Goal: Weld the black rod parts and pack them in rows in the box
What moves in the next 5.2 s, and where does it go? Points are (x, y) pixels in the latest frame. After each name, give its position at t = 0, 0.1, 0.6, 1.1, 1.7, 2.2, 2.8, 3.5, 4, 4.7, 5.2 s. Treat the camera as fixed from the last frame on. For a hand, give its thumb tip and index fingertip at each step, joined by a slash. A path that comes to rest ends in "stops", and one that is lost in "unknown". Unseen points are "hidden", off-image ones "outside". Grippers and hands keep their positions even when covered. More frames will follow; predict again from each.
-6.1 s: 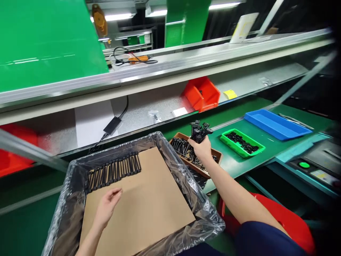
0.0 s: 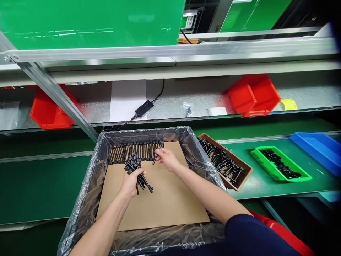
black rod: (157, 154) (167, 147) (166, 150) (165, 150) hidden hidden hidden hidden hidden hidden hidden
black rod: hidden hidden hidden (151, 166) (168, 151) (166, 150) (166, 150) hidden hidden hidden hidden
black rod: hidden hidden hidden hidden hidden (145, 165) (171, 149) (170, 150) hidden hidden hidden
black rod: hidden hidden hidden hidden hidden hidden hidden (149, 181) (170, 150) stops
right hand: (155, 150)/(156, 155) (163, 146)/(166, 149) (167, 147)/(166, 149) (149, 161)/(152, 166) (170, 154)/(165, 154) (143, 169)/(144, 174) (170, 148)/(172, 149) (145, 175)/(144, 176) (175, 149)/(171, 148) (172, 151)/(170, 150) (139, 177)/(140, 176)

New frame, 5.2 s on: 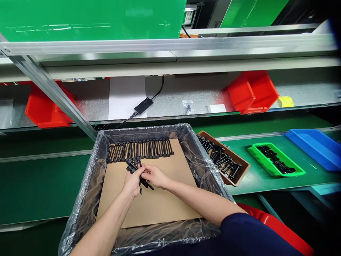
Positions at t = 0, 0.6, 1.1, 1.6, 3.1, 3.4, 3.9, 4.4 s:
black rod: (141, 166) (177, 144) (172, 145) (172, 143) hidden hidden hidden hidden
black rod: hidden hidden hidden (158, 149) (175, 148) (176, 149) (176, 149) hidden
left hand: (145, 166)/(143, 164) (147, 171)/(146, 168) (149, 169)/(144, 167) (149, 169)/(146, 167) (149, 168)/(146, 167) (151, 170)/(148, 169) (146, 169)/(146, 167) (146, 170)/(146, 166)
right hand: (140, 175)/(141, 174) (176, 146)/(176, 148) (168, 147)/(167, 149) (162, 153)/(161, 151) (177, 150)/(176, 152) (155, 165)/(156, 169) (175, 145)/(178, 147) (178, 147)/(178, 147)

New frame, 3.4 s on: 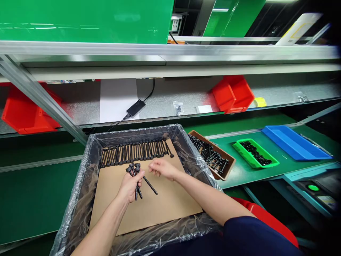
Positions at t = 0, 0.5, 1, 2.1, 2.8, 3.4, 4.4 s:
black rod: hidden hidden hidden (145, 169) (166, 146) (171, 146) (171, 147)
left hand: (146, 171)/(143, 171) (141, 171)/(141, 168) (140, 172)/(140, 168) (146, 172)/(143, 169) (142, 169)/(142, 169) (142, 169)/(142, 170) (138, 169)/(139, 168)
right hand: (149, 166)/(151, 170) (169, 145)/(171, 147) (171, 147)/(171, 147) (139, 181)/(144, 180) (167, 149)/(164, 144) (173, 150)/(172, 147) (202, 137)/(200, 139)

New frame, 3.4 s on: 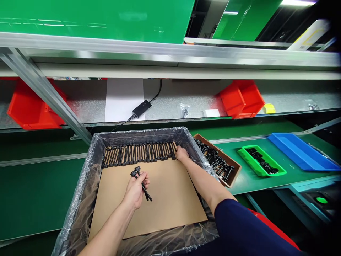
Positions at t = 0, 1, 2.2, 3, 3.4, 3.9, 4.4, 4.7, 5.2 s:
bunch of black rods: (140, 181) (136, 177) (127, 175) (133, 175) (140, 175) hidden hidden hidden hidden
bunch of black rods: hidden hidden hidden (233, 132) (163, 169) (97, 200) (87, 185) (71, 185) (73, 185)
black rod: hidden hidden hidden hidden hidden hidden (122, 175) (108, 211) (93, 222)
left hand: (147, 172)/(147, 173) (142, 172)/(143, 170) (135, 172)/(132, 173) (141, 169)/(139, 168) (152, 176)/(147, 163) (105, 195)/(105, 186) (97, 182)/(96, 177) (83, 179)/(82, 175) (84, 179)/(82, 175)
right hand: (177, 153)/(176, 150) (209, 141)/(206, 143) unknown

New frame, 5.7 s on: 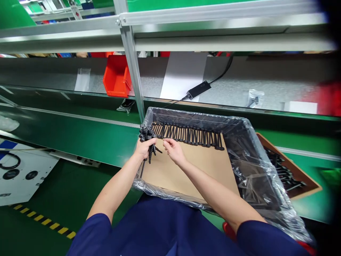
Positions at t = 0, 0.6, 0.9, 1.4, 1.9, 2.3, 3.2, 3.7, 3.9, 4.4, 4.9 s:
black rod: hidden (162, 147) (157, 160) (148, 167) (145, 169) (145, 169) (145, 169) hidden hidden hidden hidden
black rod: hidden hidden hidden hidden hidden (159, 137) (147, 170) stops
black rod: hidden hidden hidden hidden hidden hidden hidden hidden hidden (162, 152) (149, 173)
right hand: (163, 142)/(162, 143) (167, 140)/(169, 141) (157, 158)/(158, 156) (147, 179)/(145, 179) (151, 171)/(147, 171) (158, 136)/(160, 139) (150, 171)/(151, 168) (150, 171)/(151, 170) (160, 147)/(160, 150) (160, 149)/(163, 151) (153, 173)/(154, 175)

